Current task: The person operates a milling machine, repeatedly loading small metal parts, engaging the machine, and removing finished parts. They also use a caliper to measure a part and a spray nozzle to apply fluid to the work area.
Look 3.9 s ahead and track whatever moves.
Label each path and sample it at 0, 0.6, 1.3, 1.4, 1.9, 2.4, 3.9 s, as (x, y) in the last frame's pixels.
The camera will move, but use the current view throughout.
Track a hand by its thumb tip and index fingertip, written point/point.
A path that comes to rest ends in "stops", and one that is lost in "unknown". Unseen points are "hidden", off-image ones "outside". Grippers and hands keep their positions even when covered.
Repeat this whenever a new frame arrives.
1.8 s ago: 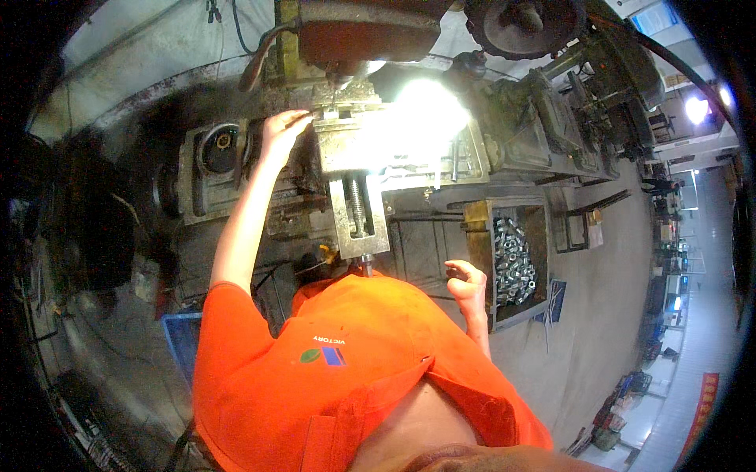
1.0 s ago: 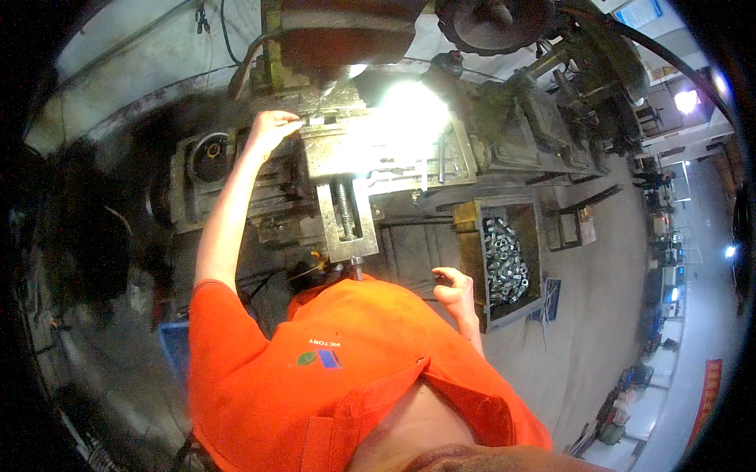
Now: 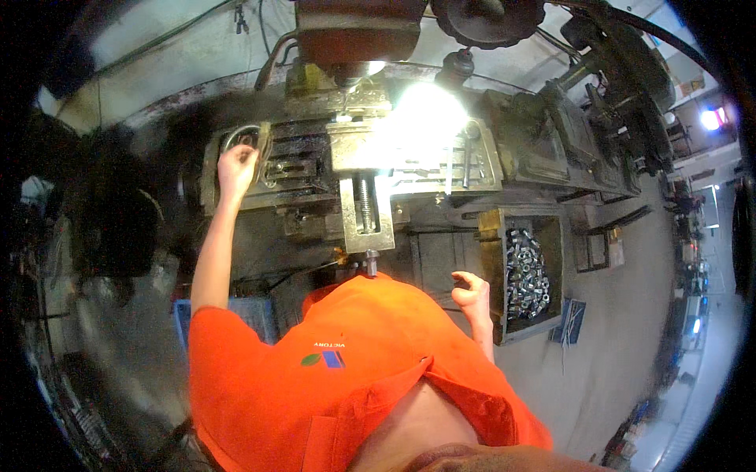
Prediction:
wooden-handled brush: (261, 146) (260, 145) (313, 110) (321, 114) (309, 118) (264, 125) (260, 145)
left hand: (261, 150)/(258, 148) (249, 157)/(249, 149) (289, 127)/(291, 119) (297, 129)/(298, 122) (289, 132)/(289, 126) (253, 144)/(251, 138) (326, 136)/(330, 120)
right hand: (458, 289)/(457, 274) (455, 282)/(452, 267) (456, 289)/(453, 274) (455, 289)/(453, 274) (459, 289)/(457, 274) (461, 287)/(458, 272) (707, 264)/(728, 229)

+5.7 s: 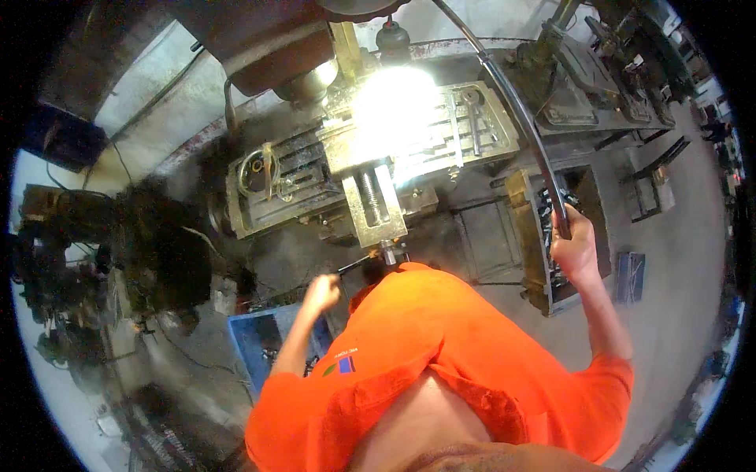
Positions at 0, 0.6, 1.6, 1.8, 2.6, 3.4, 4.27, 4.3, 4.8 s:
small metal fitting: (332, 123) (332, 123) (332, 123) (332, 123) (332, 123) (327, 124) (345, 163) (360, 167) (472, 200)
long metal feed lever: (515, 104) (512, 109) (501, 109) (498, 106) (471, 99) (617, 112) hidden hidden hidden
left hand: (335, 287)/(338, 281) (357, 314)/(345, 313) (342, 315)/(342, 308) (342, 316)/(342, 310) (328, 306)/(329, 300) (318, 122)/(320, 127) (336, 156)/(340, 152) (348, 159)/(352, 155) (435, 195)/(435, 190)
right hand: (558, 239)/(559, 229) (545, 237)/(552, 227) (536, 230)/(540, 221) (533, 228)/(536, 219) (500, 199)/(504, 194) (668, 289)/(687, 264) (499, 246)/(492, 222) (479, 244)/(471, 221) (450, 248)/(447, 218)

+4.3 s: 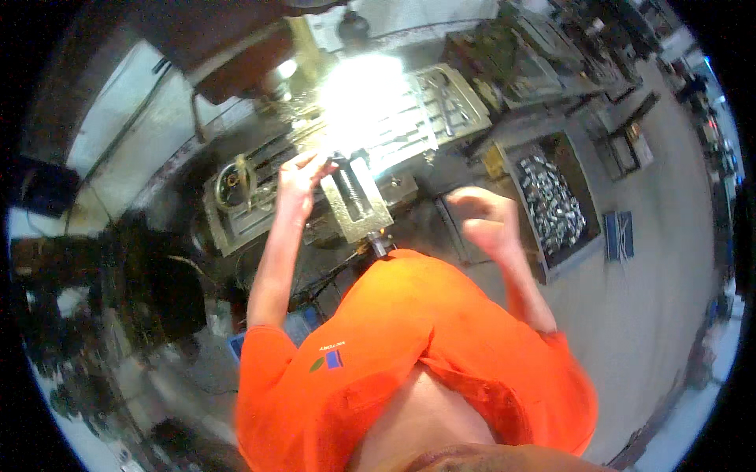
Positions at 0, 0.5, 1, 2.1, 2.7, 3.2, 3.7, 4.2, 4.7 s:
small metal fitting: (338, 158) (459, 175) (470, 180) (414, 178) (366, 164) (388, 156) (401, 156) (381, 161) (373, 183)
steel vernier caliper: (424, 116) (424, 116) (424, 116) (424, 116) (439, 103) (513, 104) (495, 112) (448, 138) (434, 158)
left hand: (323, 156)/(327, 151) (416, 178)/(415, 174) (437, 193)/(441, 177) (399, 193)/(399, 182) (383, 183)/(386, 166) (403, 177)/(405, 164) (409, 181)/(411, 165) (396, 183)/(393, 167) (395, 196)/(390, 182)
right hand: (467, 221)/(457, 199) (439, 229)/(431, 200) (452, 225)/(443, 205) (422, 147)/(425, 145) (438, 103)/(437, 108) (509, 140)/(507, 135) (495, 143)/(486, 126) (465, 168)/(439, 149) (453, 193)/(430, 172)

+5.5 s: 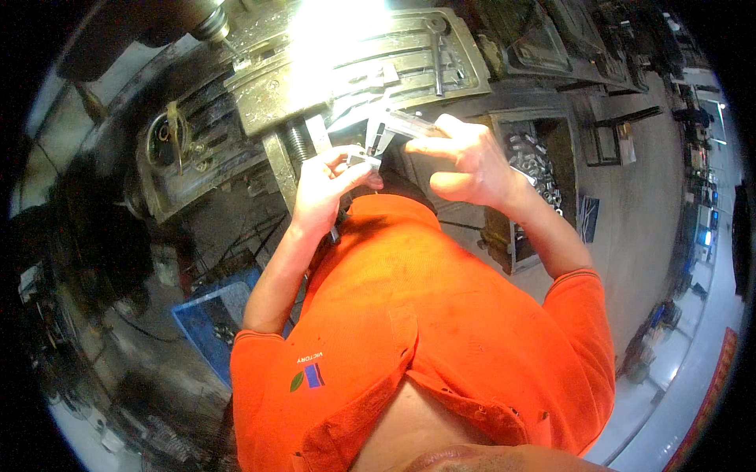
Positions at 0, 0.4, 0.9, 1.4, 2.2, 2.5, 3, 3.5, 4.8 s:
small metal fitting: (364, 162) (368, 158) (380, 147) (364, 158) (369, 159) (370, 152) (361, 148) stops
steel vernier caliper: (425, 130) (426, 127) (446, 129) (422, 125) (421, 134) (427, 121) (417, 116) stops
left hand: (366, 168)/(370, 157) (370, 166)/(373, 153) (383, 152)/(386, 138) (361, 157)/(366, 146) (362, 160)/(369, 147) (365, 155)/(376, 151) (357, 153)/(367, 145) stops
right hand: (441, 174)/(415, 144) (442, 172)/(417, 141) (451, 175)/(430, 137) (435, 174)/(438, 159) (432, 173)/(437, 156) (436, 158)/(436, 142) (426, 151)/(425, 132) (423, 148)/(423, 131) (426, 144)/(417, 124)

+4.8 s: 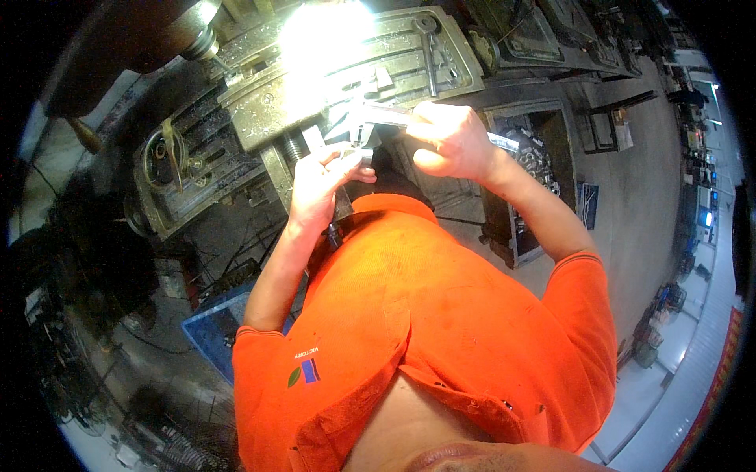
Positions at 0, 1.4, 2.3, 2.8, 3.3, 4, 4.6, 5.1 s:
small metal fitting: (359, 155) (375, 175) stops
left hand: (353, 158)/(362, 150) (376, 179)/(381, 172) stops
right hand: (422, 148)/(413, 130) (411, 152)/(404, 147) (403, 153)/(400, 145) stops

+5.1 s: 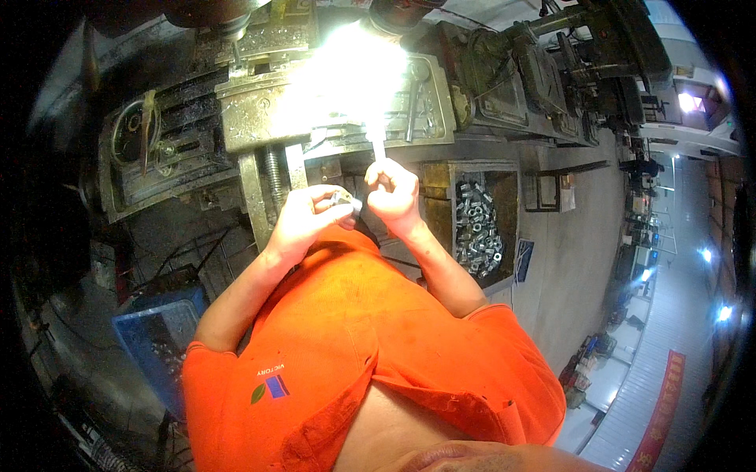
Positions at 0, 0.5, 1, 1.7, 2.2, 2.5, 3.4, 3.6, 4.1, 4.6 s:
small metal fitting: (348, 202) (333, 200) (352, 204) (366, 213) (362, 215) (363, 212) (364, 207) (363, 206) (358, 201) (353, 195)
steel vernier caliper: (379, 151) (383, 178) (372, 186) (389, 208) (386, 215) (388, 215) (401, 182) (432, 187) (403, 188) (406, 181)
left hand: (348, 208)/(353, 200) (331, 198)/(341, 191) (375, 199)/(375, 200) (387, 210)/(391, 216) (388, 211)/(386, 220) (389, 210)/(387, 218) (382, 214)/(385, 202) (368, 214)/(375, 192) (359, 205)/(366, 187) (353, 206)/(361, 186)
right hand: (373, 191)/(375, 184) (388, 221)/(385, 214) (383, 242)/(382, 236) (388, 241)/(386, 171) (435, 221)/(422, 173) (418, 260)/(403, 245) (406, 228)/(402, 219) (433, 236)/(415, 207) (419, 233)/(390, 196) (412, 224)/(391, 193)

